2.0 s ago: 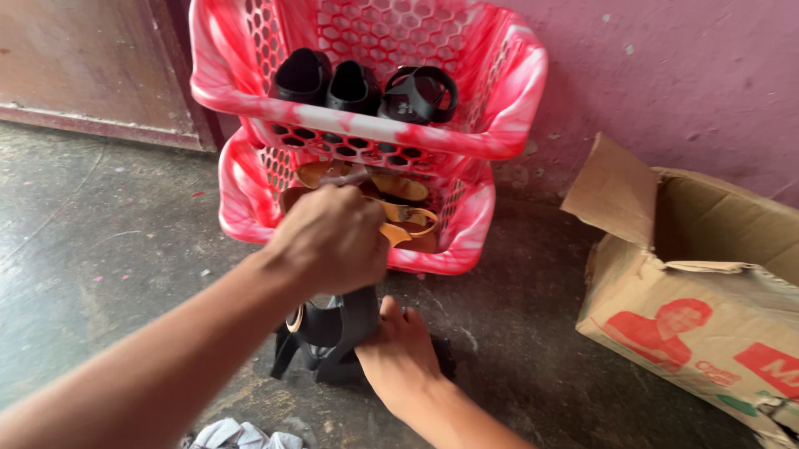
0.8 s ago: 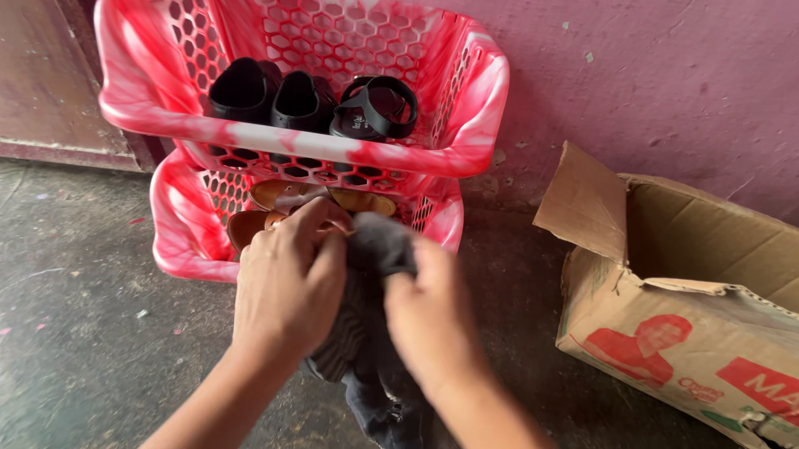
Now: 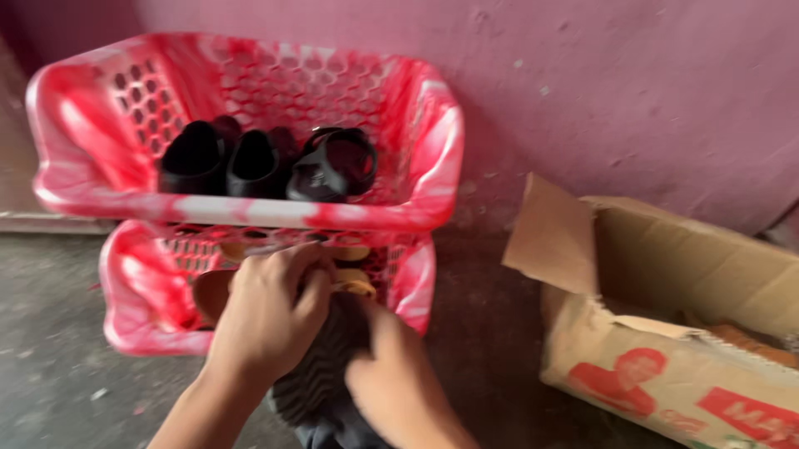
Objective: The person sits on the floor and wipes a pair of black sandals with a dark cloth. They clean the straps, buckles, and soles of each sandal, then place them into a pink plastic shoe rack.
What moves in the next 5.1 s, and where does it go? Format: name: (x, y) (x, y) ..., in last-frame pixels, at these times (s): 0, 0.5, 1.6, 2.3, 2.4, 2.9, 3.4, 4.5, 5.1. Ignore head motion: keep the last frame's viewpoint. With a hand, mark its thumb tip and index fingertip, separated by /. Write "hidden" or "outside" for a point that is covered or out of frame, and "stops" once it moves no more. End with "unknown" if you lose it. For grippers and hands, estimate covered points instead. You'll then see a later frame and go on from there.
black sandal with buckle: (318, 359) (322, 362) (323, 365) (289, 356) (290, 358) (290, 360) (343, 368) (300, 358) (302, 328)
dark grey cloth: (342, 422) (329, 425) (363, 334) (337, 394) (346, 375) (321, 385) (384, 315) (324, 376) (290, 380)
left hand: (320, 257)/(326, 260) (328, 274)/(330, 275) (329, 257)/(334, 258) (232, 269)/(253, 243) (246, 258)/(258, 239) (273, 247)/(270, 241) (361, 280)/(365, 235) (285, 287)/(305, 247) (274, 265)/(305, 245)
right hand: (373, 351)/(367, 295) (347, 392)/(347, 353) (390, 321)/(370, 260) (365, 393)/(347, 362) (369, 369)/(357, 329) (324, 398)/(320, 366) (400, 292)/(399, 257) (338, 337)/(331, 322) (280, 378)/(300, 339)

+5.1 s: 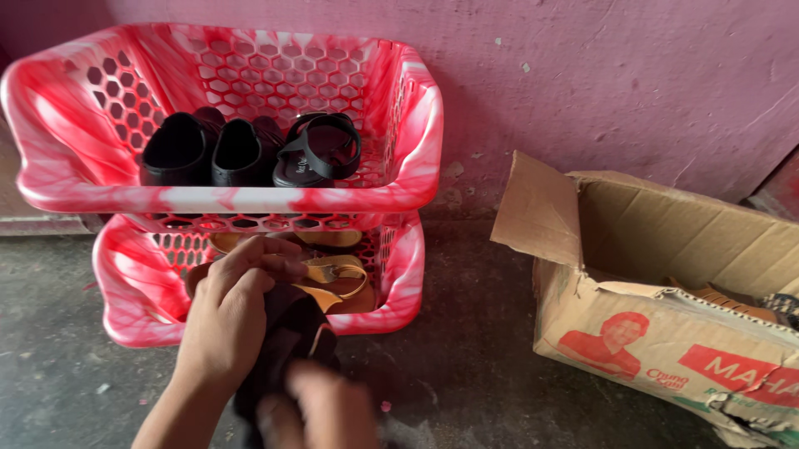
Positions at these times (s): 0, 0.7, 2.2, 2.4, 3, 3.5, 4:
black sandal with buckle: (287, 339) (287, 336) (243, 371) (210, 368) (266, 412) (301, 435) (307, 432)
dark grey cloth: (277, 393) (282, 391) (263, 352) (250, 388) (379, 391) (386, 402) (282, 411)
left hand: (256, 278)/(287, 256) (259, 273)/(291, 267) (226, 298)/(253, 294) (178, 307)/(211, 288) (233, 396)/(259, 368) outside/(231, 418) (230, 446)/(230, 411)
right hand: (266, 391)/(286, 351) (299, 397)/(318, 350) (289, 383)/(269, 315) (273, 384)/(254, 338) (408, 315)/(386, 299) (397, 339)/(378, 322) outside/(289, 434)

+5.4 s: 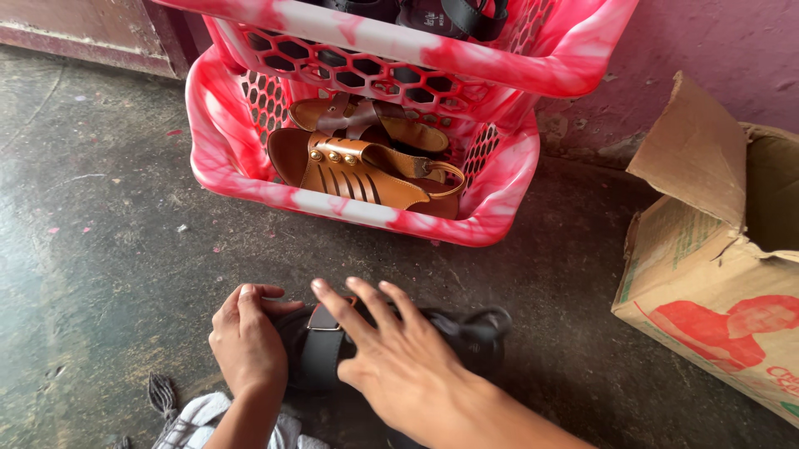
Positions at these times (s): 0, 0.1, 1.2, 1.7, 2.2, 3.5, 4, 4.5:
black sandal with buckle: (362, 344) (360, 349) (383, 351) (416, 346) (418, 352) (369, 355) (373, 388) (367, 319)
dark grey cloth: (356, 337) (357, 354) (356, 422) (323, 291) (360, 279) (424, 391) (488, 340) (432, 336)
left hand: (243, 286)/(278, 293) (251, 285)/(280, 296) (292, 276)/(283, 282) (293, 240)/(303, 255) (297, 240)/(323, 277) (365, 390)/(381, 338) (396, 332)/(380, 338) (289, 294)/(322, 322)
right hand: (357, 382)/(371, 384) (381, 383)/(366, 386) outside/(353, 406) (317, 332)/(322, 309) (347, 288)/(362, 297) (443, 347)/(425, 287) (500, 254)/(488, 243) (314, 385)/(310, 376)

